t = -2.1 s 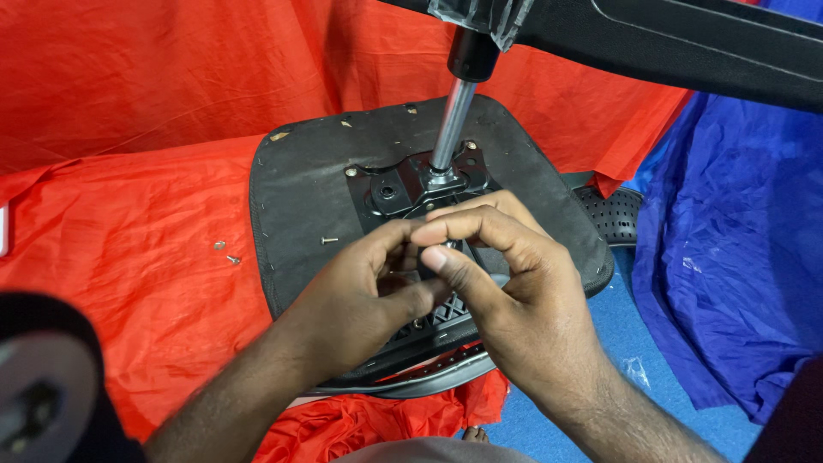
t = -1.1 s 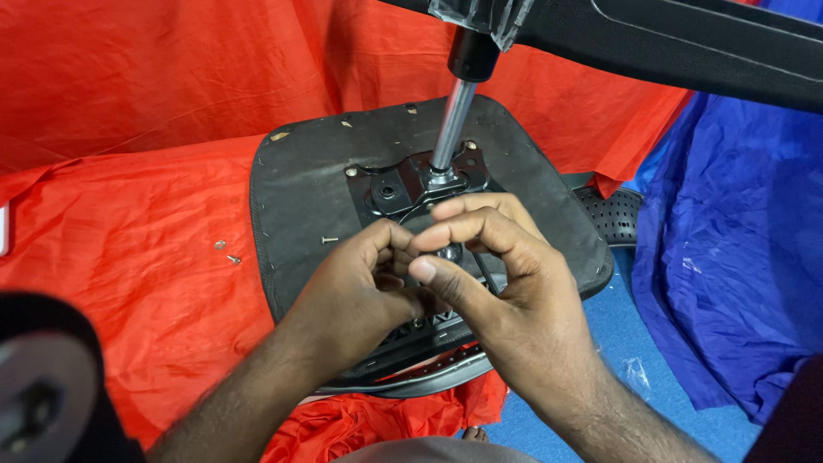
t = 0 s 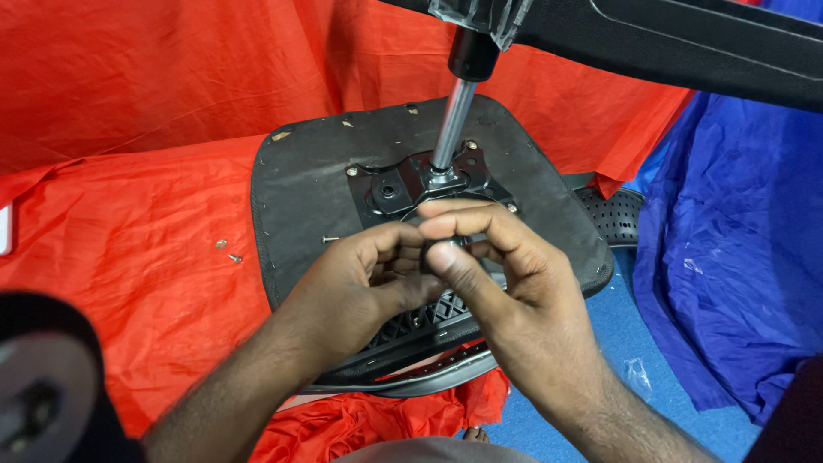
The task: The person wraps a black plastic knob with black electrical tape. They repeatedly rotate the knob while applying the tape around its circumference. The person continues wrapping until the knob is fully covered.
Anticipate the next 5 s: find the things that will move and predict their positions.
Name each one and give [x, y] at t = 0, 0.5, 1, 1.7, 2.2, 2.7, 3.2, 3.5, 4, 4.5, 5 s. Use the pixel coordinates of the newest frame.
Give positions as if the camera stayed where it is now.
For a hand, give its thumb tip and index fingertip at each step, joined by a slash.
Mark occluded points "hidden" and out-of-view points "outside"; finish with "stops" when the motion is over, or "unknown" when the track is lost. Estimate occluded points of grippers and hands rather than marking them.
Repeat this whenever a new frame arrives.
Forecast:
left hand: [434, 284]/[446, 255] [432, 281]/[450, 240] [436, 275]/[453, 229] [437, 282]/[449, 247] [435, 274]/[454, 229] [437, 280]/[454, 234] [438, 287]/[456, 239] [438, 302]/[449, 257] [437, 291]/[444, 256] [438, 287]/[452, 247] [433, 286]/[453, 250]
right hand: [439, 260]/[426, 235] [443, 257]/[421, 229] [443, 256]/[431, 220] [439, 253]/[425, 220] [450, 251]/[438, 215] [448, 253]/[431, 221] [436, 262]/[431, 230] [423, 271]/[429, 241] [419, 273]/[423, 242] [435, 267]/[422, 236] [438, 260]/[421, 227]

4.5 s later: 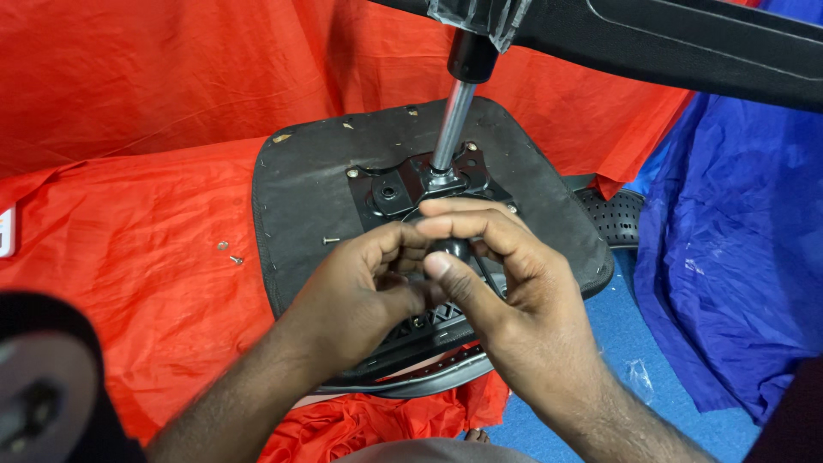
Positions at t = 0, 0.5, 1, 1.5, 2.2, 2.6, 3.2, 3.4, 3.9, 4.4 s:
right hand: [435, 268]/[422, 238] [438, 261]/[421, 229] [448, 253]/[427, 232] [443, 255]/[428, 231] [438, 263]/[426, 231] [445, 251]/[429, 226] [447, 258]/[423, 231] [422, 270]/[425, 247] [422, 270]/[422, 245] [435, 264]/[427, 242]

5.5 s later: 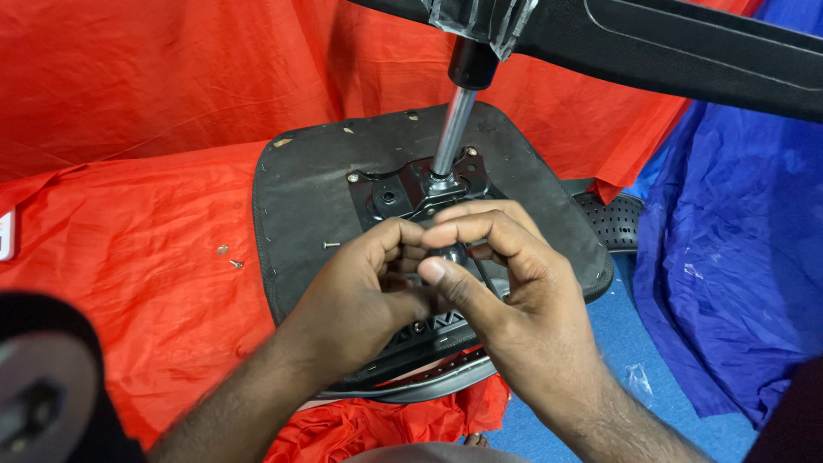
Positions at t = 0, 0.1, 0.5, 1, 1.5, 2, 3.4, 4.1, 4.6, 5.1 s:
right hand: [431, 271]/[428, 247] [428, 269]/[426, 248] [425, 271]/[422, 247] [439, 262]/[425, 246] [440, 261]/[425, 236] [436, 265]/[426, 239] [448, 259]/[429, 235] [438, 264]/[421, 247] [439, 264]/[421, 245] [450, 259]/[426, 237]

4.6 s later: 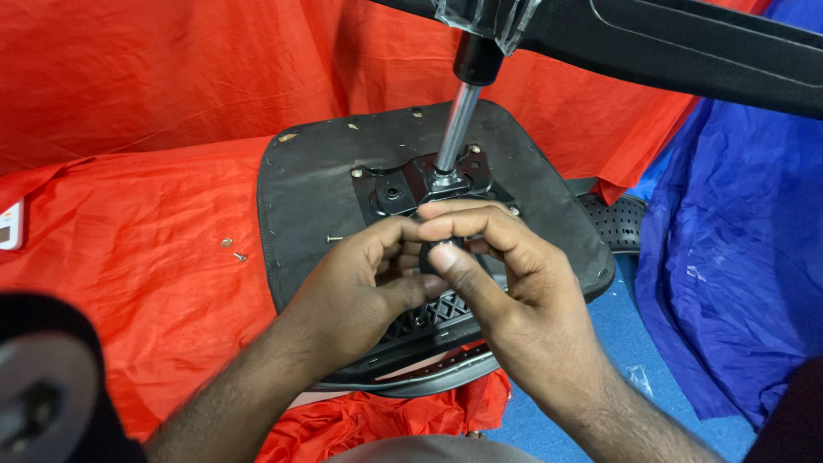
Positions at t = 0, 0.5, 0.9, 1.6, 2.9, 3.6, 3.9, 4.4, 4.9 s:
left hand: [439, 284]/[448, 251] [433, 283]/[452, 244] [434, 281]/[460, 233] [439, 290]/[454, 254] [437, 285]/[450, 238] [434, 283]/[452, 238] [440, 298]/[449, 248] [443, 303]/[448, 253] [443, 287]/[446, 251]
right hand: [439, 258]/[422, 239] [451, 253]/[427, 232] [453, 249]/[432, 234] [446, 264]/[428, 244] [441, 258]/[435, 238] [459, 251]/[432, 235] [431, 265]/[432, 249] [441, 259]/[434, 233] [434, 259]/[430, 240]

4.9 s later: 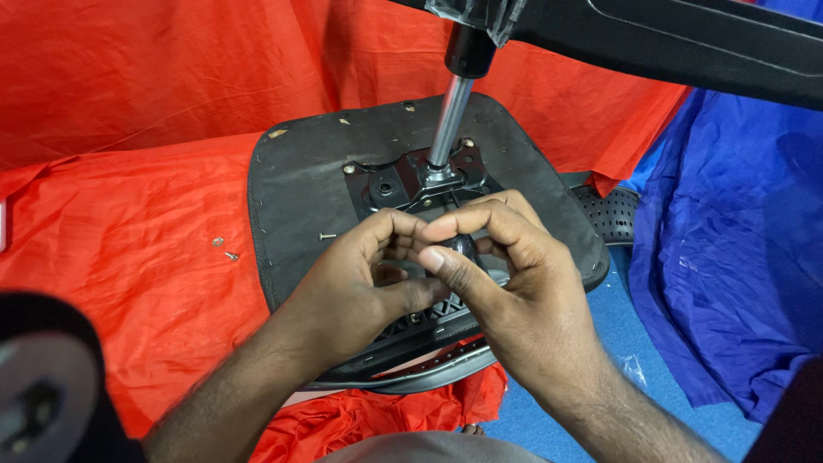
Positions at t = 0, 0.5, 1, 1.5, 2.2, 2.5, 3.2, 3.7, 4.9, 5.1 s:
left hand: [436, 283]/[440, 247] [438, 290]/[445, 249] [439, 289]/[448, 247] [440, 291]/[448, 252] [436, 275]/[451, 229] [427, 285]/[429, 248] [441, 288]/[461, 240] [437, 292]/[450, 241] [434, 295]/[458, 239] [431, 297]/[437, 262]
right hand: [427, 255]/[423, 236] [425, 260]/[421, 238] [416, 262]/[413, 243] [426, 260]/[417, 235] [440, 254]/[425, 230] [425, 262]/[416, 240] [437, 254]/[421, 243] [437, 256]/[425, 240] [444, 252]/[422, 238] [421, 267]/[416, 251]

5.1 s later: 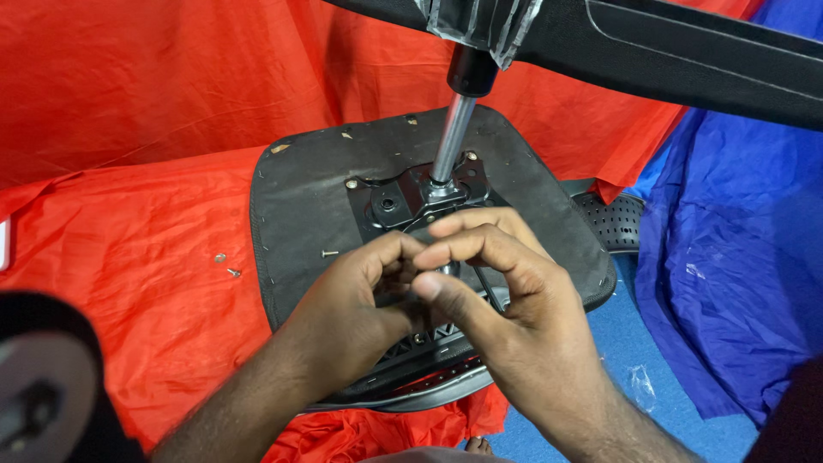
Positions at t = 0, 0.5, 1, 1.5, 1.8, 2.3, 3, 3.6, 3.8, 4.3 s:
left hand: [433, 314]/[439, 277] [429, 310]/[430, 275] [425, 311]/[435, 263] [436, 309]/[448, 263] [439, 315]/[456, 250] [439, 321]/[446, 270] [432, 298]/[451, 244] [429, 309]/[448, 262] [435, 318]/[435, 268] [436, 321]/[446, 276]
right hand: [422, 287]/[417, 270] [420, 287]/[415, 272] [431, 276]/[414, 264] [435, 275]/[412, 258] [430, 278]/[414, 255] [432, 280]/[420, 264] [449, 272]/[421, 252] [436, 280]/[423, 239] [414, 289]/[439, 226] [414, 294]/[428, 249]

